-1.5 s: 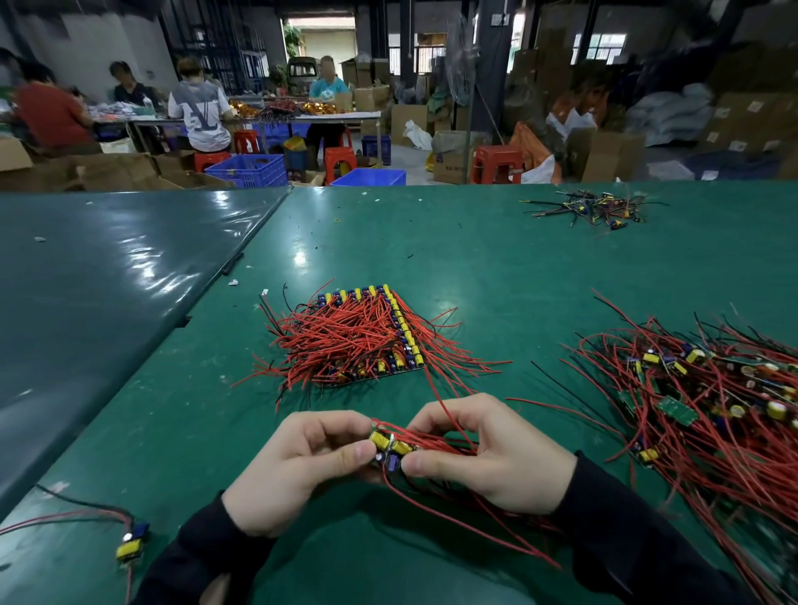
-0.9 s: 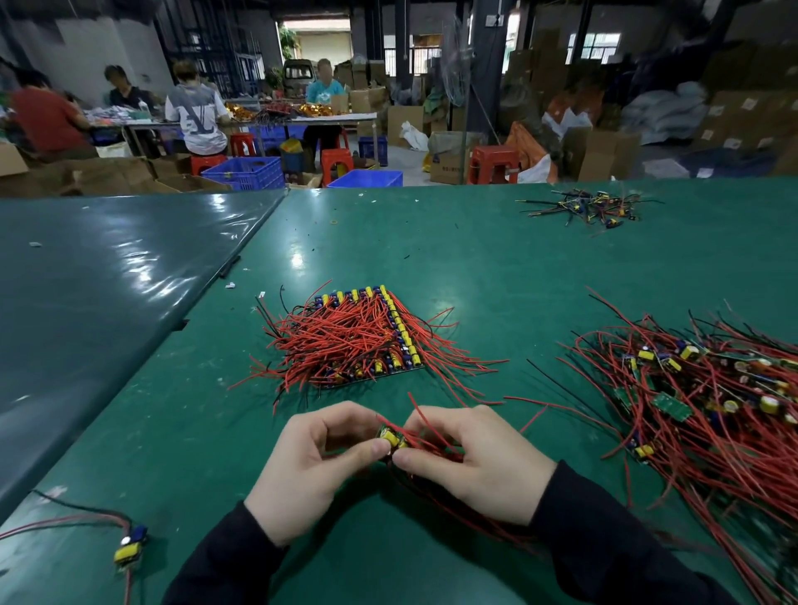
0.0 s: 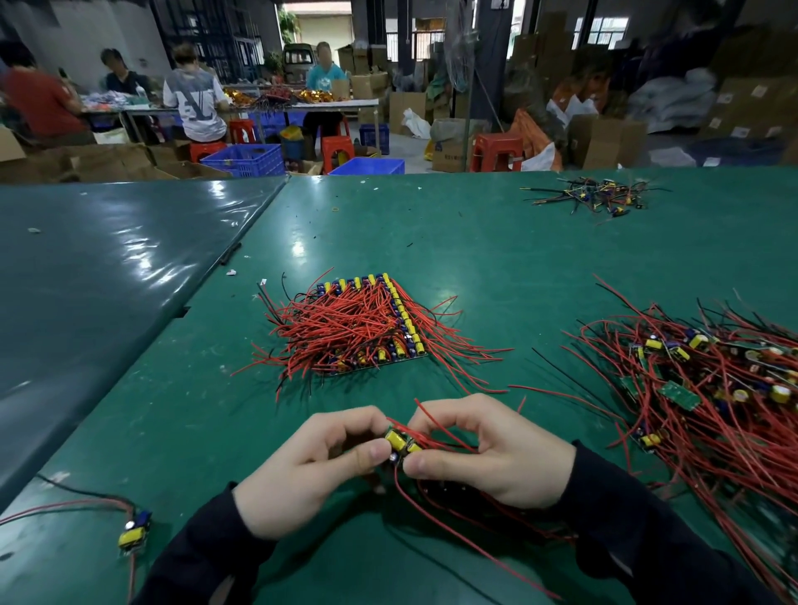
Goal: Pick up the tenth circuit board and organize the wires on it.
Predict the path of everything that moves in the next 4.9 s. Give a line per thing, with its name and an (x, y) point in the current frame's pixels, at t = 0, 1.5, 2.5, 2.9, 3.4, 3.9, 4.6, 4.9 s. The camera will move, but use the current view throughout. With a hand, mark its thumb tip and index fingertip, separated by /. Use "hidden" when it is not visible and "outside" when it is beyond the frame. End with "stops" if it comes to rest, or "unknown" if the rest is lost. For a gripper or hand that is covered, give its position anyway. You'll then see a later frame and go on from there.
small circuit board with red and black wires: (397, 443) (359, 383) (406, 446) (347, 403) (399, 438) (402, 488) (424, 492) (419, 490)
small circuit board with red and black wires: (413, 448) (385, 401) stops
strip of joined circuit boards with wires: (456, 494) (462, 446) stops
left hand: (391, 443)/(398, 458) (357, 403)/(375, 382) (419, 423)/(421, 414) (341, 379)/(341, 374) (405, 421)/(402, 412) (403, 432)/(415, 446) (386, 460)/(390, 439) (403, 451)/(392, 432)
right hand: (400, 461)/(410, 463) (454, 413)/(426, 399) (413, 459)/(432, 470) (392, 451)/(395, 477) (384, 457)/(395, 470) (383, 465)/(353, 503) (389, 453)/(361, 494) (387, 448)/(358, 478)

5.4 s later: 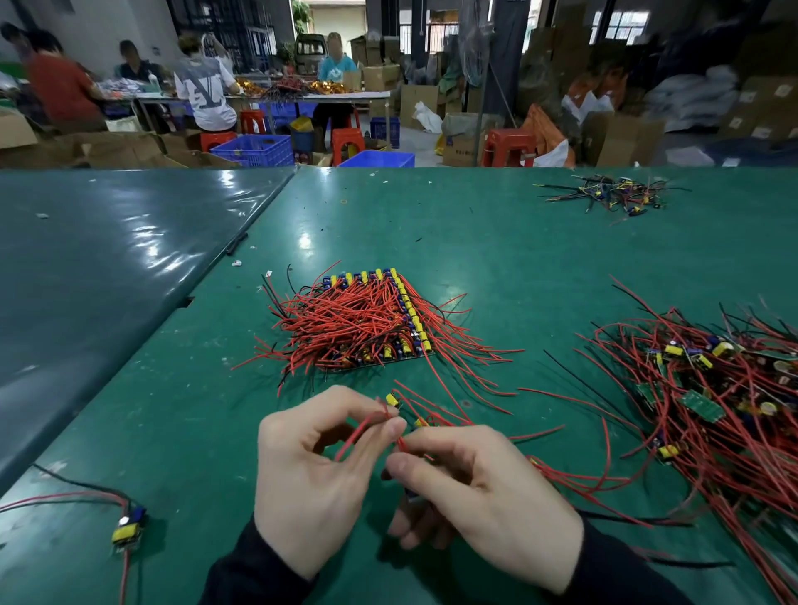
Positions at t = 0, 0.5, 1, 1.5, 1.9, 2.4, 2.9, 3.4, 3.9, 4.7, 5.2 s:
small circuit board with red and black wires: (413, 492) (418, 491) (407, 509) (408, 521) (415, 525) (419, 522) (418, 522) (411, 531) (418, 418) (397, 416) (403, 447)
left hand: (409, 420)/(396, 426) (417, 440)/(397, 429) (399, 426)/(380, 417) (366, 402)/(359, 388) (345, 386)/(339, 374) (344, 377)/(348, 377) (331, 356)/(336, 377) (322, 363)/(326, 380) (331, 366)/(366, 385) (384, 401)/(403, 396) (400, 418)/(407, 428)
right hand: (384, 458)/(381, 481) (393, 451)/(390, 489) (372, 463)/(370, 517) (372, 476)/(375, 525) (370, 478)/(383, 542) (375, 479)/(395, 548) (375, 483)/(397, 550) (366, 486)/(385, 556) (401, 431)/(397, 405) (397, 467)/(401, 427) (391, 441)/(382, 454)

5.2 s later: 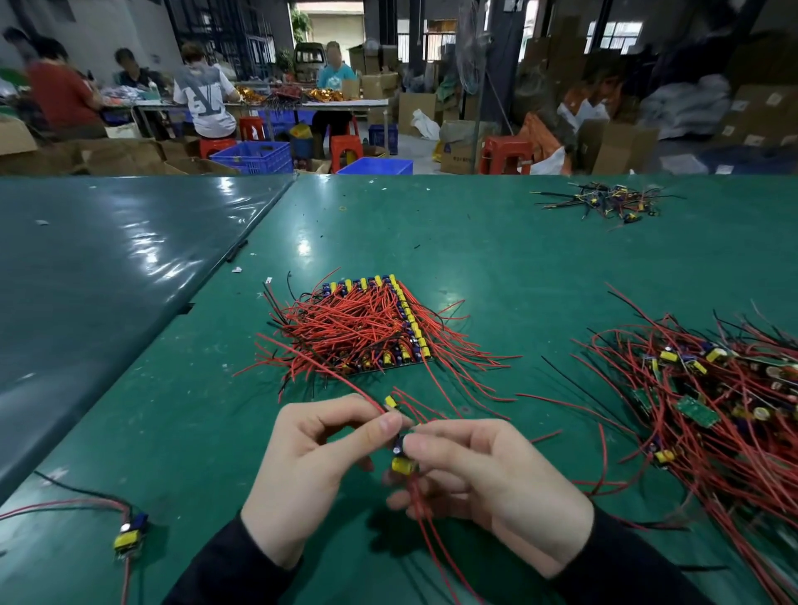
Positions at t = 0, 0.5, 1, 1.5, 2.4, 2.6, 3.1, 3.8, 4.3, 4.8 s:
small circuit board with red and black wires: (404, 454) (416, 473) (423, 481) (424, 492) (426, 500) (424, 508) (431, 510) (433, 513) (431, 523) (426, 524)
left hand: (401, 425)/(408, 435) (411, 432)/(410, 426) (410, 430)/(421, 433) (405, 423)/(408, 453) (414, 434)/(407, 451) (405, 438)/(403, 458) (402, 422)/(409, 454) (362, 394)/(378, 419) (347, 398)/(362, 402) (336, 388)/(329, 407)
right hand: (393, 448)/(383, 461) (395, 455)/(389, 473) (390, 453)/(383, 466) (395, 454)/(393, 488) (397, 466)/(397, 495) (397, 472)/(398, 502) (392, 471)/(403, 517) (397, 477)/(410, 522) (396, 486)/(407, 531) (376, 498)/(400, 523)

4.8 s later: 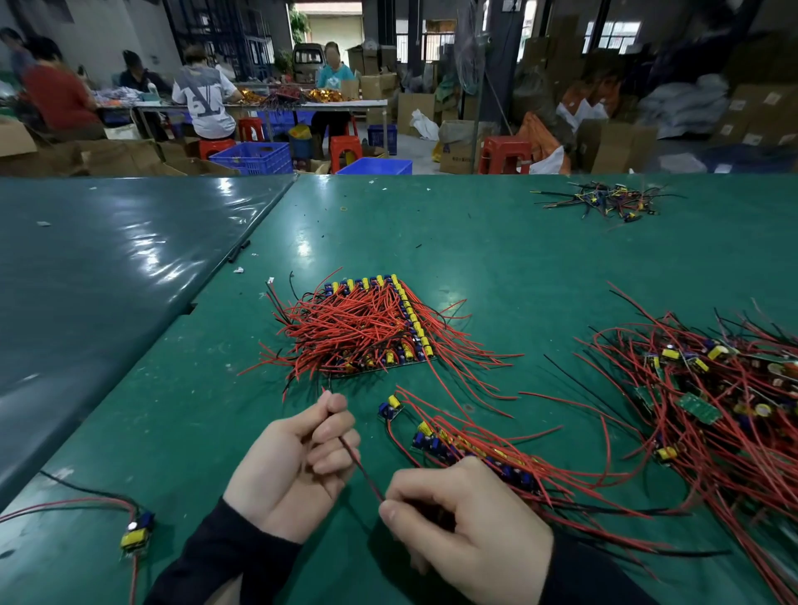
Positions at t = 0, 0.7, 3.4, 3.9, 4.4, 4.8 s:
small circuit board with red and black wires: (434, 519) (428, 528) (741, 400) stops
small circuit board with red and black wires: (389, 407) (389, 407) (428, 427) (456, 478) (459, 537) (474, 577)
left hand: (342, 386)/(334, 405) (322, 391)/(299, 427) (448, 470)/(436, 403) (479, 503)/(478, 434) (464, 507)/(458, 496) (461, 562)/(505, 472)
right hand: (382, 494)/(406, 519) (370, 518)/(395, 527) unknown

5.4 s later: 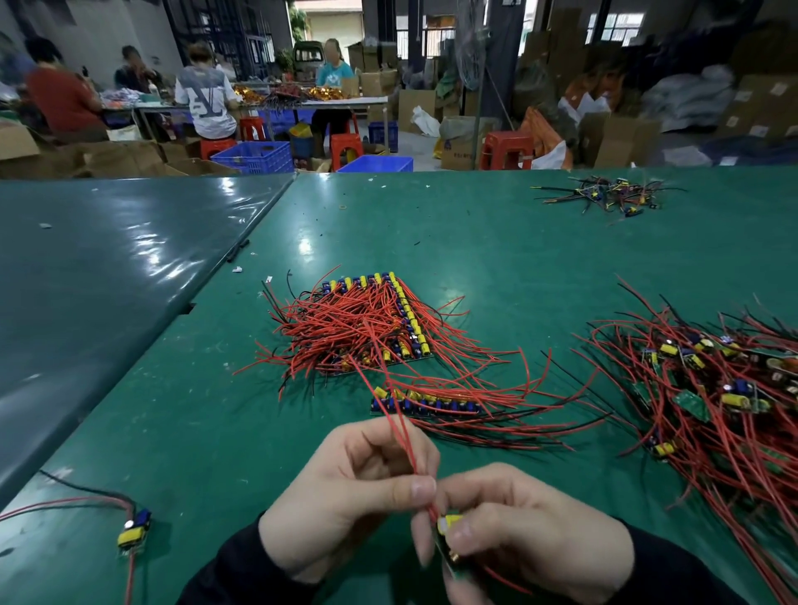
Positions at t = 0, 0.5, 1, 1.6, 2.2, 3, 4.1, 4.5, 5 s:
small circuit board with red and black wires: (451, 538) (445, 504) (465, 488) (455, 489) (449, 503) (450, 504) (445, 505) (440, 512) (433, 500)
left hand: (448, 494)/(427, 472) (420, 446)/(437, 446) (414, 459)/(420, 454) (413, 452)/(428, 438) (436, 473)/(433, 440) (414, 450)/(419, 436) (351, 398)/(353, 386) (336, 389)/(338, 373) (307, 365)/(319, 358)
right hand: (441, 528)/(413, 544) (418, 482)/(433, 518) (430, 479)/(441, 509) (425, 479)/(412, 492) (419, 492)/(429, 521) (423, 487)/(433, 531) (413, 504)/(424, 525) (395, 539)/(400, 510) (399, 526)/(390, 494)

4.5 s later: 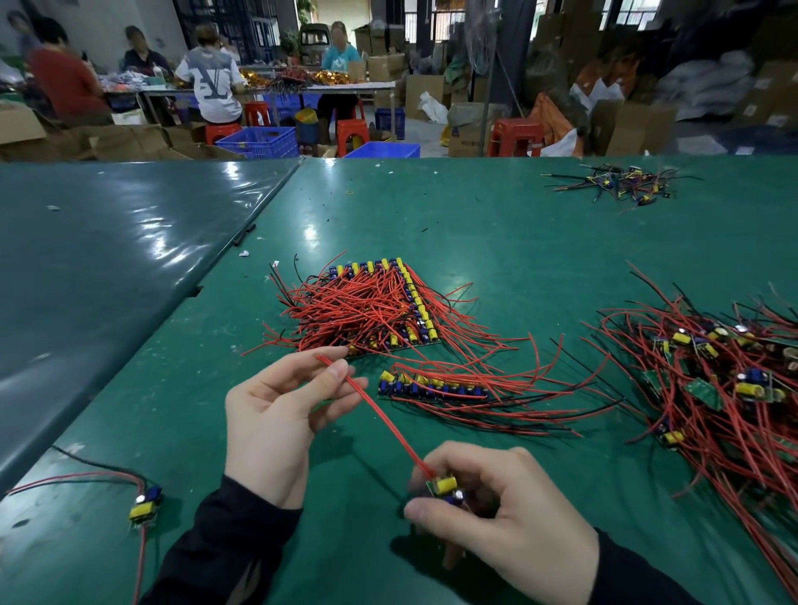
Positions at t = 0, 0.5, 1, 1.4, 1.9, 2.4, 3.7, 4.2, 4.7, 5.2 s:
small circuit board with red and black wires: (448, 490) (441, 479) (502, 400) (500, 387) (536, 374) (425, 411) (456, 467) (467, 482) (462, 502) (467, 507)
left hand: (345, 368)/(347, 353) (315, 344)/(327, 338) (480, 483)/(482, 472) (331, 360)/(393, 356) (410, 408)/(425, 356) (413, 402)/(426, 390) (451, 415)/(455, 441) (451, 425)/(451, 454) (454, 434)/(444, 466) (418, 411)/(446, 447)
right hand: (403, 515)/(408, 488) (407, 503)/(398, 471) (455, 441)/(485, 398) (466, 420)/(506, 406) (540, 379)/(542, 384) (422, 486)/(437, 446) (443, 443)/(423, 453) (437, 457)/(436, 478) (425, 469)/(444, 498) (427, 477)/(449, 507)

